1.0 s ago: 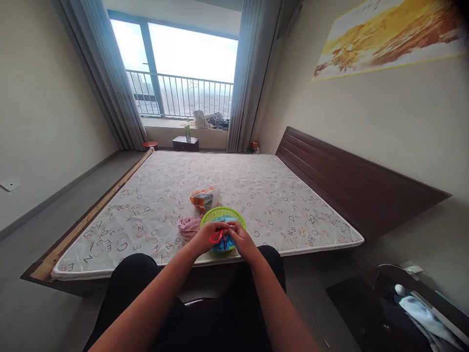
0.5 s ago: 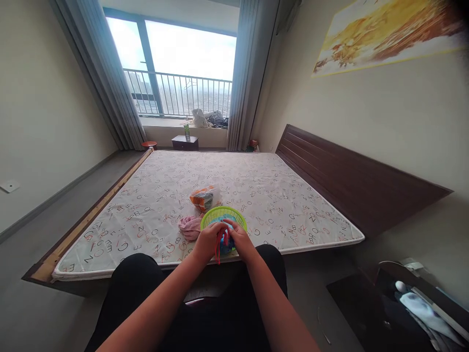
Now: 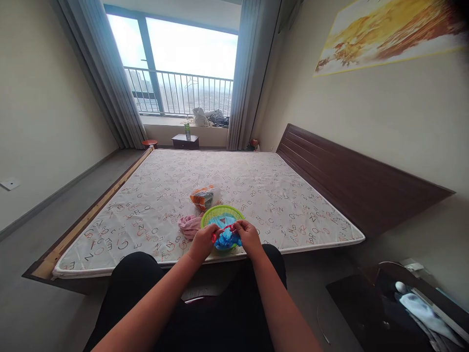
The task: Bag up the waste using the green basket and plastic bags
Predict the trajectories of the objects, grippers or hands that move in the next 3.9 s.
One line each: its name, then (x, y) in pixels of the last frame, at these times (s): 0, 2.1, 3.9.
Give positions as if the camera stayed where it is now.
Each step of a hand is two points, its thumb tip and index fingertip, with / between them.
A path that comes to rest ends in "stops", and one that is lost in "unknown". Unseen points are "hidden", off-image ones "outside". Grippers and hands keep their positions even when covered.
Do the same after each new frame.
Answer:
blue plastic bag with red drawstring: (225, 236) (151, 216) (151, 216)
green plastic basket: (223, 222) (223, 222) (239, 206)
left hand: (221, 230)/(218, 236) (204, 250)/(207, 249) unknown
right hand: (235, 222)/(234, 227) (199, 255)/(193, 254) (237, 218)/(244, 214)

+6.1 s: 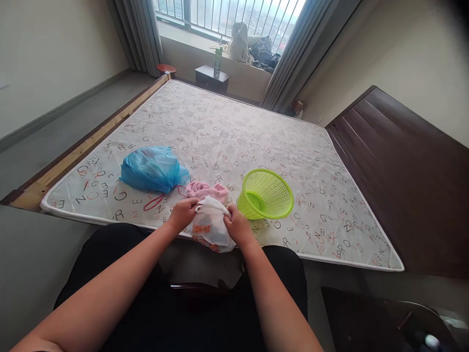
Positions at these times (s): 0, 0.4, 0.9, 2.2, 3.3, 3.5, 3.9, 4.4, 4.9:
white plastic bag with orange print: (212, 225) (207, 215) (208, 232) (207, 229) (204, 226) (202, 225) (208, 224) (214, 217) (214, 218)
left hand: (203, 205)/(200, 211) (173, 180)/(175, 189) (199, 200)/(200, 205) (193, 193)/(196, 200) (203, 202)/(203, 208) stops
right hand: (226, 216)/(225, 215) (246, 210)/(246, 200) (213, 222)/(207, 221) (218, 218)/(214, 216) (212, 228)/(207, 221) (206, 235)/(205, 217) (213, 215)/(213, 214) (217, 219)/(217, 208) (218, 222)/(222, 206)

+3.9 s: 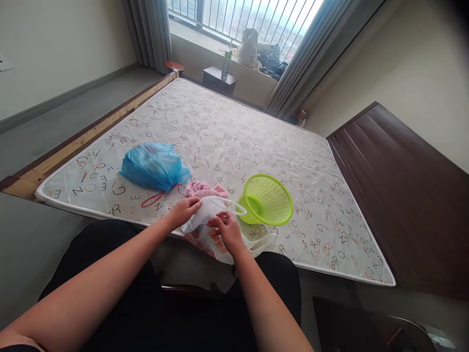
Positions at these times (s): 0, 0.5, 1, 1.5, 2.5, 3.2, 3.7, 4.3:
right hand: (213, 217)/(212, 216) (216, 221)/(217, 209) (216, 224)/(222, 208) (222, 219)/(232, 203) (226, 219)/(232, 207) (228, 220)/(233, 208) (228, 220)/(233, 209) (222, 223)/(227, 212)

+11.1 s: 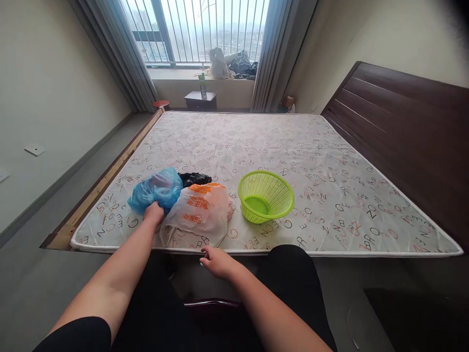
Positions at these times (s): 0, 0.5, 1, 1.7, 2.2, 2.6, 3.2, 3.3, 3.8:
blue plastic bag with red drawstring: (156, 191) (176, 228) (224, 271) (236, 295) (233, 301) (238, 304) (236, 293) (237, 293) (232, 311)
left hand: (164, 207)/(161, 206) (152, 242)/(157, 244) (221, 300)/(225, 289) (224, 296)/(227, 285) (239, 341)/(244, 307) (252, 344)/(247, 310) (229, 329)/(231, 294) (227, 324)/(229, 292) (218, 321)/(214, 319)
right hand: (200, 262)/(199, 254) (193, 265)/(196, 236) (237, 286)/(234, 285) (304, 309)/(296, 303) (265, 320)/(256, 313) (285, 324)/(272, 299) (315, 280)/(320, 275) (319, 280)/(324, 275) (347, 303)/(316, 268)

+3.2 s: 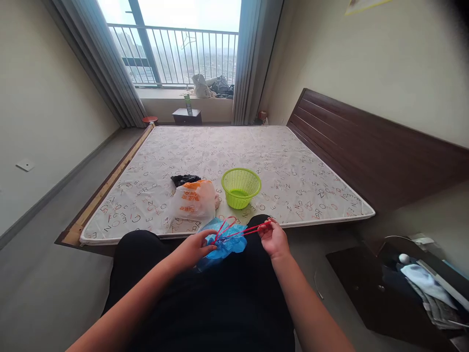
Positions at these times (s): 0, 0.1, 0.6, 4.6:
blue plastic bag with red drawstring: (222, 242) (223, 241) (219, 244) (194, 227)
left hand: (217, 247)/(218, 236) (215, 245)/(217, 234) (209, 235)/(208, 241) (184, 200)/(187, 200)
right hand: (266, 221)/(270, 219) (268, 220)/(272, 218) (270, 214)/(262, 208) unknown

